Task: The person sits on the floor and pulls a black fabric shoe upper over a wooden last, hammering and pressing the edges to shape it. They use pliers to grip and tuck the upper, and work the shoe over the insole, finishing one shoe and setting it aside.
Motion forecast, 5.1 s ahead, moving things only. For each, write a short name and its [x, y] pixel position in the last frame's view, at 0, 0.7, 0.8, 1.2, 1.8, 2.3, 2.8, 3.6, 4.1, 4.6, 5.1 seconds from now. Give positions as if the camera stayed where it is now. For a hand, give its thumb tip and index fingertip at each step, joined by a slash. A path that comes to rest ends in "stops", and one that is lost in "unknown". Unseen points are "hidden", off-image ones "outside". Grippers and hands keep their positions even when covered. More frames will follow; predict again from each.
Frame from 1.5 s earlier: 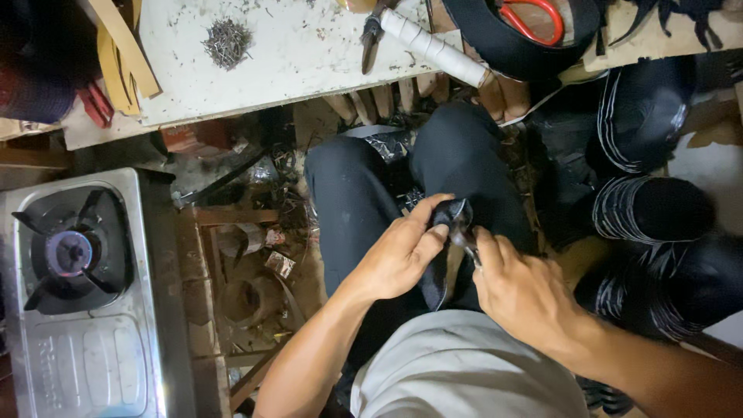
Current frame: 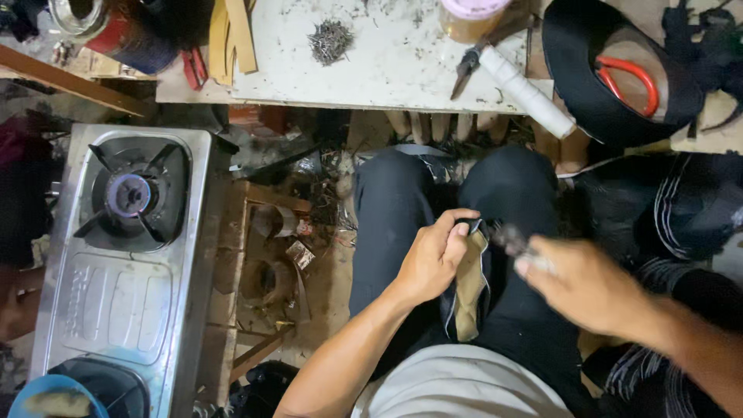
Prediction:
black shoe on a last with tan insole: [467, 279] [456, 248] [457, 254] [460, 261] [462, 256] [464, 258] [466, 258] [463, 261] [460, 209] [460, 209] [482, 251]
metal pliers with white-wrapped handles: [525, 252] [361, 13] [366, 17] [403, 31] [403, 31] [403, 31] [403, 31] [403, 31] [403, 31] [403, 31] [424, 14]
hammer with white-wrapped handle: [517, 85] [517, 85] [517, 85] [503, 75] [544, 238] [543, 256] [561, 263] [515, 236] [513, 59] [514, 40] [541, 70]
left hand: [464, 227]/[475, 217] [454, 204]/[463, 184] [455, 208]/[465, 190] [458, 192]/[478, 189] [436, 171]/[485, 185] [435, 169]/[484, 182] stops
right hand: [516, 265]/[530, 266] [366, 55]/[387, 25] [375, 63]/[392, 28] [498, 89]/[505, 51] [519, 243]/[521, 251] [512, 255]/[515, 240] [519, 263]/[515, 242] [498, 252]/[516, 249] [520, 93]/[518, 53] [495, 58]/[492, 20] [443, 52]/[444, 27]

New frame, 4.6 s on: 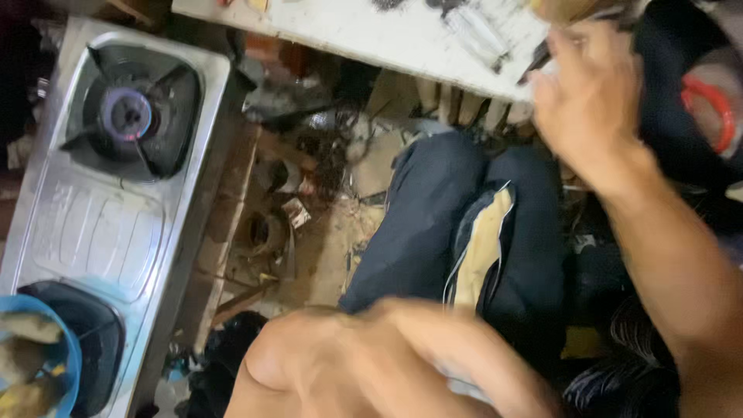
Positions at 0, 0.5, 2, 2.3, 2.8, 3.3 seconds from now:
black shoe on a last with tan insole: [481, 250] [472, 266] [515, 326] [504, 311] [484, 260] [486, 296]
metal pliers with white-wrapped handles: [470, 30] [474, 15] [621, 392] [579, 364] [553, 311] [547, 375]
hammer with white-wrapped handle: [560, 60] [578, 100] stops
left hand: outside [509, 206]/[497, 173] [502, 344]/[529, 283] [503, 330]/[520, 268] [464, 234]/[481, 189] [485, 296]/[491, 237]
right hand: [535, 78]/[545, 36] [481, 53]/[489, 25] [583, 378]/[559, 330] [544, 348]/[549, 302] [539, 272]/[527, 218] [515, 344]/[502, 328]

